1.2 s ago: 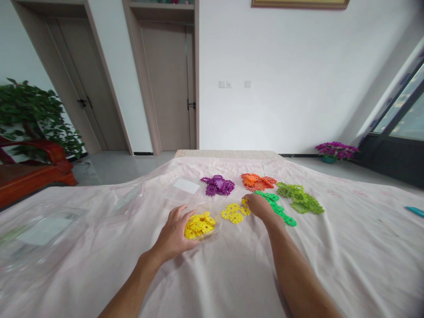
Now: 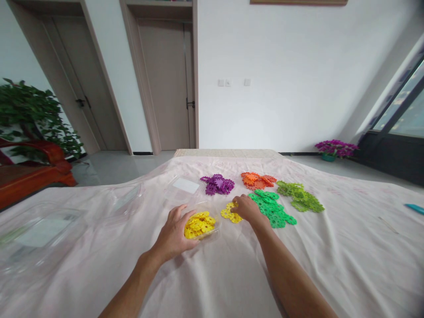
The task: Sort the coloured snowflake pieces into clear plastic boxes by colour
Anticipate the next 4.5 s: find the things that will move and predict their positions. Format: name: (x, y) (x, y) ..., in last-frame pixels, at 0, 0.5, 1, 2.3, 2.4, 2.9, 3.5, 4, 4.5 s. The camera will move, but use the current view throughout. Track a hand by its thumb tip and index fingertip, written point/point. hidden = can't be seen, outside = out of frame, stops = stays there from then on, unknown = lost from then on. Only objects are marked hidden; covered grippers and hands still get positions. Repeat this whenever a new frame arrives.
yellow snowflake pieces: (233, 207) (232, 205) (207, 220) hidden hidden hidden hidden hidden hidden
yellow snowflake pieces: (236, 218) (236, 218) (236, 218) (217, 212) (213, 216) hidden hidden hidden hidden
right hand: (233, 211)/(234, 204) (233, 209)/(234, 205) (217, 206)/(214, 198) (223, 213)/(216, 214) (222, 215)/(211, 217) (231, 208)/(226, 202) (245, 215)/(240, 208) (228, 213)/(222, 205) (227, 211)/(226, 205)

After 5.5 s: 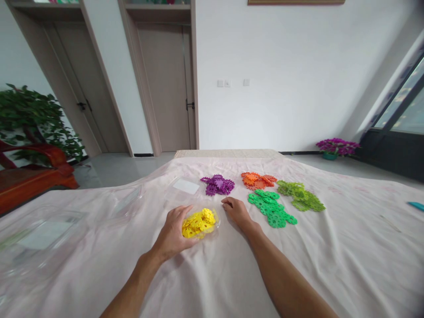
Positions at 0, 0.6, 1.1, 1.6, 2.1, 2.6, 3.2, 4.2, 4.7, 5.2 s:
left hand: (195, 237)/(195, 206) (199, 239)/(198, 211) (182, 209)/(186, 200) (192, 200)/(195, 192) (187, 186)/(190, 183) (198, 185)/(203, 180) (207, 200)/(211, 196) (188, 216)/(187, 209) (192, 221)/(184, 236) (192, 221)/(185, 235)

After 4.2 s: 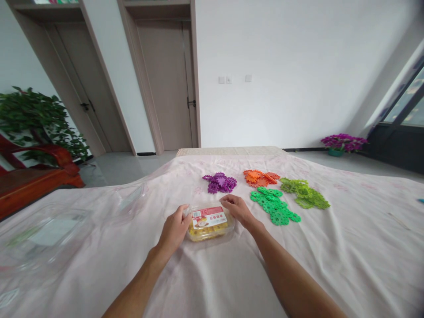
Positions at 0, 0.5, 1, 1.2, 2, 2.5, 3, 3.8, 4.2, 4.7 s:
clear lidded box with red label: (209, 223) (210, 222) (210, 223) (209, 222) (210, 222) (210, 221) (219, 219) (169, 168) (174, 176) (174, 178)
left hand: (189, 213)/(189, 207) (194, 219)/(186, 234) (194, 219)/(187, 232) (193, 217)/(186, 231) (195, 228)/(186, 236) (195, 226)/(186, 234) (207, 223)/(199, 234) (169, 168)/(168, 170) (173, 177)/(171, 179) (182, 198)/(184, 196)

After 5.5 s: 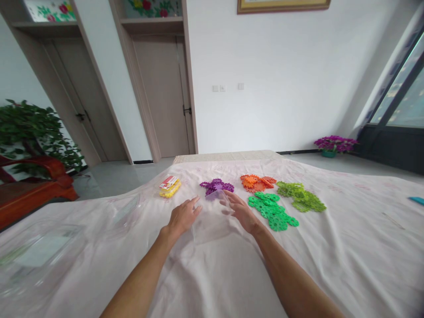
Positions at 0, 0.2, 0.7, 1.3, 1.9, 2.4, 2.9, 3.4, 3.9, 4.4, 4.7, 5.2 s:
clear plastic box: (209, 216) (217, 221) (217, 227) (219, 230) stops
green snowflake pieces: hidden hidden hidden (254, 202) (257, 202) (256, 198) (214, 227) (214, 227) (214, 227) hidden hidden hidden
green snowflake pieces: hidden hidden hidden hidden hidden hidden hidden (251, 201) (246, 198) (215, 224) hidden hidden
left hand: (199, 206)/(199, 197) (194, 202)/(196, 195) (199, 212)/(189, 200) (199, 219)/(194, 204) (199, 220)/(196, 204) stops
right hand: (231, 204)/(225, 192) (237, 205)/(230, 194) (230, 206)/(225, 206) (258, 195)/(257, 192) (266, 198)/(263, 199) (260, 190)/(254, 189) (243, 198)/(239, 196) (251, 204)/(251, 203) (249, 195)/(245, 194) (243, 202)/(240, 198) (265, 214)/(266, 205) (263, 215)/(263, 209)

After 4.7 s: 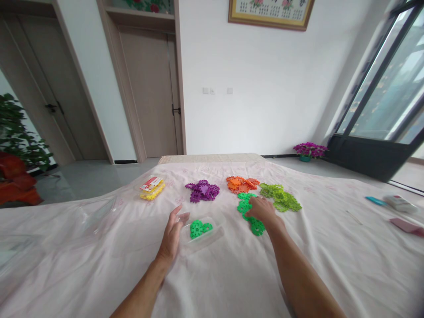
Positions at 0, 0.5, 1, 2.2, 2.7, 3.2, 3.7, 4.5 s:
green snowflake pieces: (244, 208) (241, 209) (233, 200) hidden hidden hidden hidden hidden
green snowflake pieces: hidden hidden hidden (241, 203) (212, 207) (208, 223) hidden hidden
right hand: (248, 215)/(249, 205) (246, 215)/(246, 209) (237, 198)/(239, 201) (243, 204)/(240, 204) (216, 202)/(210, 200) (251, 203)/(253, 200) (260, 201)/(258, 203) (216, 201)/(211, 200)

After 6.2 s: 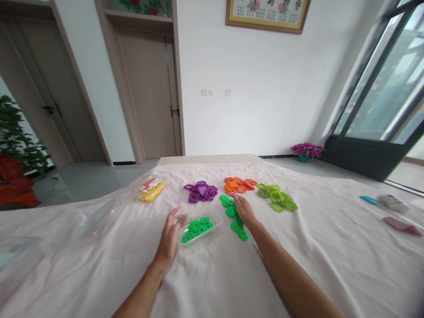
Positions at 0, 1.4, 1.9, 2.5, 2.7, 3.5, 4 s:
green snowflake pieces: (231, 210) (231, 212) (231, 211) (216, 207) (197, 224) hidden hidden
green snowflake pieces: hidden (237, 226) (237, 226) (237, 226) (237, 226) (234, 220) (228, 208)
right hand: (235, 197)/(231, 198) (233, 216)/(231, 208) (235, 216)/(232, 208) (217, 211)/(218, 210) (218, 215)/(216, 210) (237, 221)/(237, 219) (226, 209)/(226, 210)

